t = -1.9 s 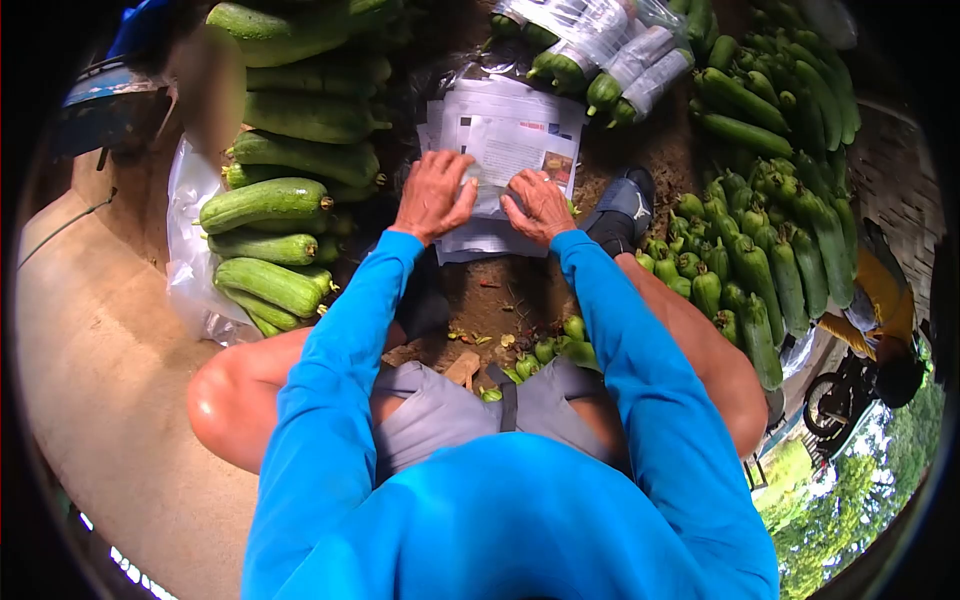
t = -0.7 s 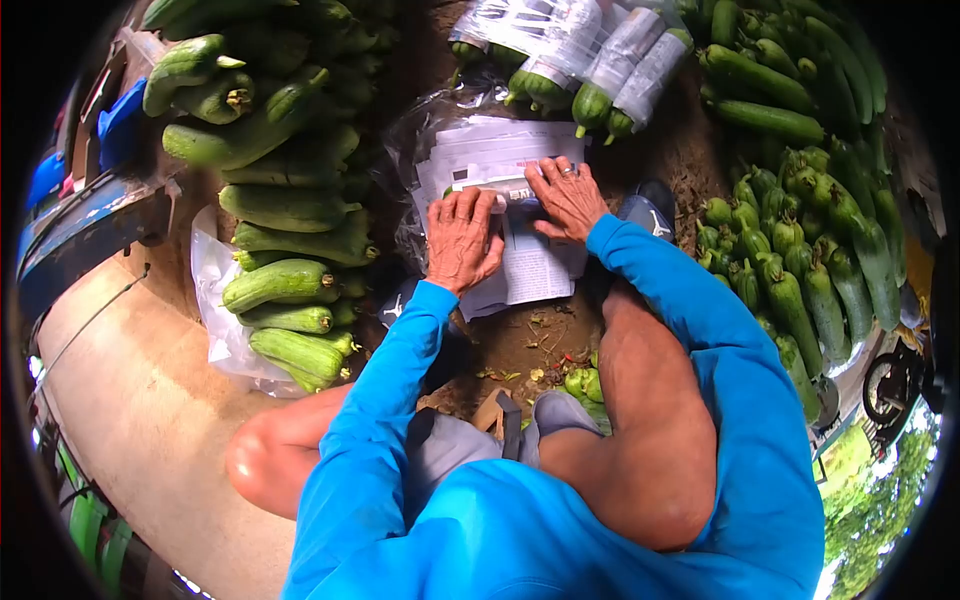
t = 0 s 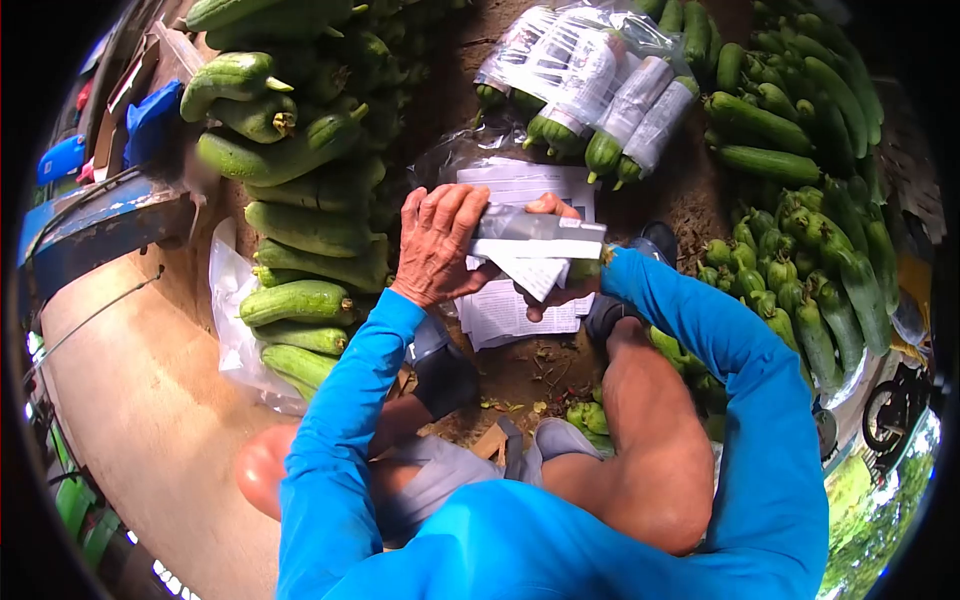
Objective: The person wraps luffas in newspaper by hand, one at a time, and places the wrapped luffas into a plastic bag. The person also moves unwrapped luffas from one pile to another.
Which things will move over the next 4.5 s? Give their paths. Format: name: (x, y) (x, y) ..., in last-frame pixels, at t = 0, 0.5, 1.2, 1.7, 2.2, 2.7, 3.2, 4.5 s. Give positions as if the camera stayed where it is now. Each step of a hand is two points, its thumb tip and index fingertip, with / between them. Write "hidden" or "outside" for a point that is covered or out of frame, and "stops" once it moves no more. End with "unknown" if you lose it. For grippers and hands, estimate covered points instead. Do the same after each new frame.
luffa wrapped in newspaper: (522, 240) (503, 202) (514, 124) (538, 54) (563, 50) (557, 49) hidden hidden
clear printed plastic bag: (578, 63) (578, 63) (585, 42) (599, 42) (594, 59) (594, 59) (565, 42) (555, 97)
left hand: (492, 259)/(489, 187) (482, 251)/(470, 197) (505, 142)/(495, 118) (552, 73)/(546, 70) (582, 77)/(550, 77) (566, 69)/(560, 60) (559, 105)/(543, 83) (281, 314)/(260, 270)
right hand: (531, 200)/(498, 244) (520, 176)/(521, 242) (551, 69)/(559, 61) (554, 61)/(564, 58) (666, 104)/(687, 118) (642, 109)/(673, 121) (555, 81)/(556, 52) (487, 341)/(495, 296)

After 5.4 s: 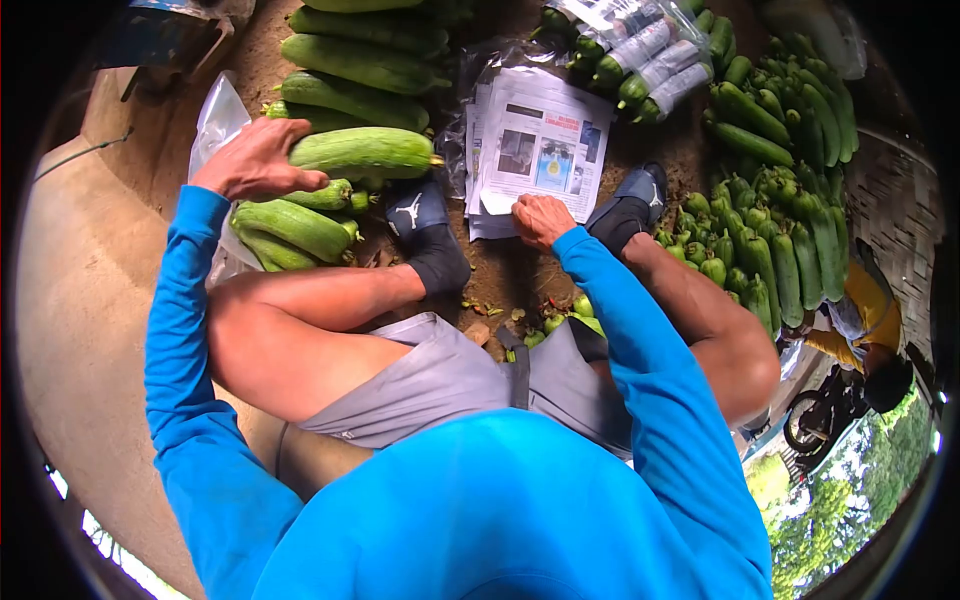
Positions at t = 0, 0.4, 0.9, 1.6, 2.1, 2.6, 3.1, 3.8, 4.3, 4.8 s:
long green luffa: (357, 151) (462, 148) (531, 154) (522, 150) (522, 150) (528, 150) (527, 150) (539, 151) (542, 190) (533, 170)
newspaper sheet with red headline: (543, 150) (538, 141) (539, 138) (545, 131) (544, 131) (544, 134) (545, 130) (550, 140) (553, 151) (548, 152)
left hand: (317, 173)/(298, 129) (432, 171)/(396, 145) (518, 169)/(489, 147) (483, 202)/(494, 184) (512, 191)/(489, 180) (496, 153)/(501, 132) (517, 181)/(509, 166) (516, 167)/(517, 130) (515, 197)/(529, 162) (532, 153)/(532, 136)
right hand: (520, 221)/(522, 211) (498, 212)/(509, 202) (518, 232)/(515, 211) (517, 212)/(523, 201) (534, 206)/(536, 199) (537, 202)/(540, 207) (528, 196)/(537, 197) (532, 224)/(535, 210) (538, 218)/(541, 205) (543, 185)/(549, 178)

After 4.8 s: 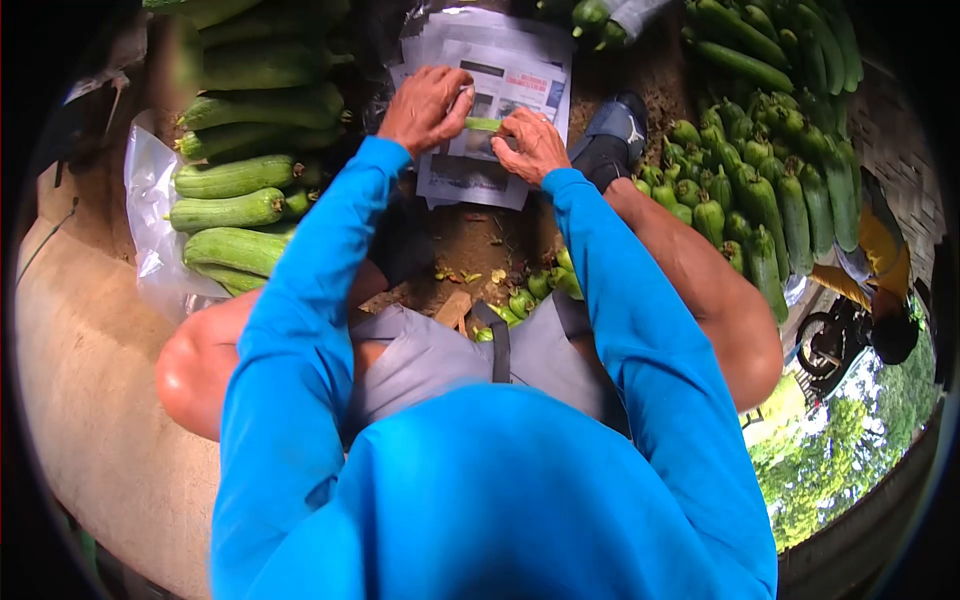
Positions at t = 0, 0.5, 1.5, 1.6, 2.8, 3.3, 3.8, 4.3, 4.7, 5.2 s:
long green luffa: (480, 124) (486, 103) (498, 55) (495, 57) outside outside outside outside outside hidden
newspaper sheet with red headline: (498, 99) (494, 90) (500, 52) (498, 56) outside outside outside outside outside hidden
left hand: (472, 108)/(469, 88) (477, 140)/(496, 87) (482, 98)/(497, 56) (480, 102)/(496, 58) outside outside outside outside outside (429, 149)/(401, 137)
right hand: (496, 139)/(502, 130) (519, 89)/(527, 85) (516, 86)/(538, 42) (513, 92)/(535, 51) outside outside outside outside outside (474, 169)/(489, 141)

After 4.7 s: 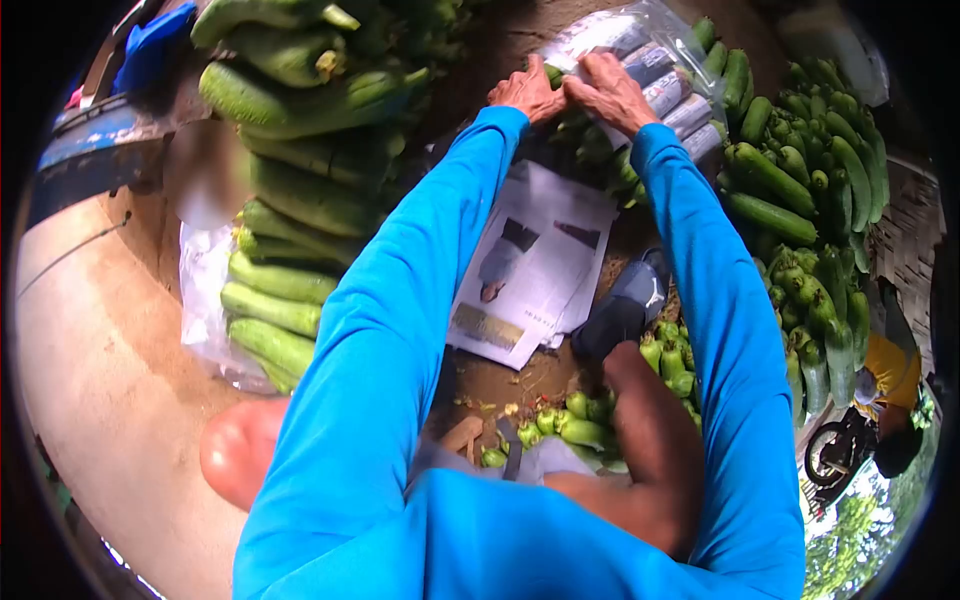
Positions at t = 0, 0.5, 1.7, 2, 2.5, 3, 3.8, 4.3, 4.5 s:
plump green luffa: (273, 345) (273, 345) (273, 345) (290, 358) (288, 361) (272, 368) (523, 292) (506, 310) (490, 294)
newspaper sheet with portrait photo: (522, 270) (523, 262) (513, 255) (515, 255) (507, 261) (491, 278) (496, 262) (502, 272) (495, 291)
clear printed plastic bag: (638, 67) (633, 97) stops
left hand: (566, 88)/(530, 67) (463, 303)/(441, 284) (348, 341)/(327, 327) (251, 351)/(256, 305) (270, 368)/(258, 321) (247, 385)/(236, 333) (501, 307)/(488, 269) (491, 287)/(485, 268) (478, 302)/(475, 286)
right hand: (567, 79)/(578, 62) (502, 320)/(519, 296) (470, 323)/(491, 323) (462, 308)/(497, 312) (469, 303)/(480, 304) (475, 292)/(481, 275) (479, 340)/(488, 331) (485, 326)/(490, 316) (486, 297)/(494, 288)

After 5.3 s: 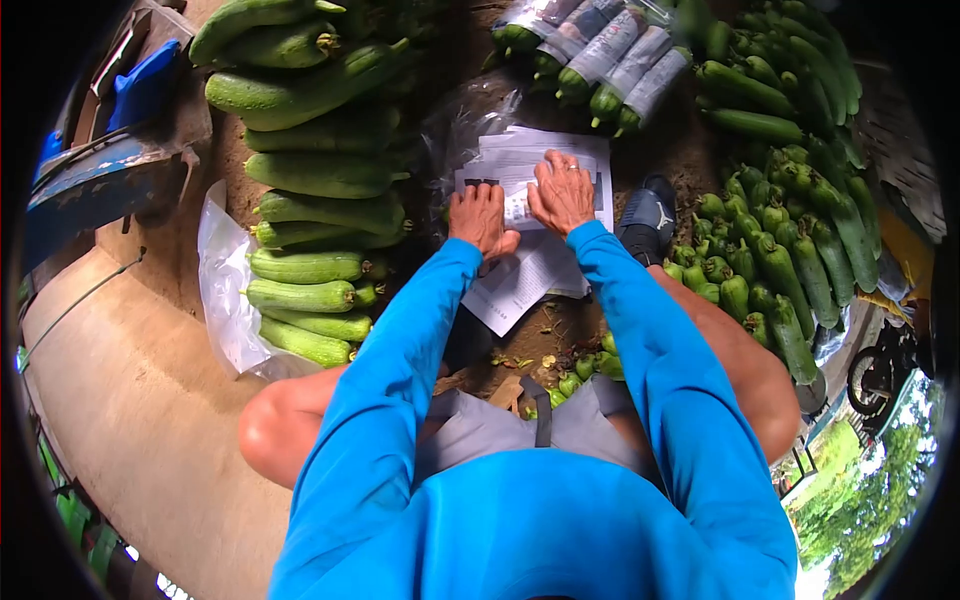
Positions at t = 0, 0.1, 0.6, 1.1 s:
plump green luffa: (514, 207) (514, 201) (498, 184) (569, 195)
newspaper sheet with portrait photo: (514, 204) (514, 198) (498, 183) (576, 198)
left hand: (510, 231)/(495, 195) (510, 223)/(494, 188) (499, 224)/(490, 189) (540, 230)/(548, 159)
right hand: (530, 190)/(540, 175) (525, 210)/(532, 186) (522, 204)/(519, 153) (576, 158)/(553, 211)

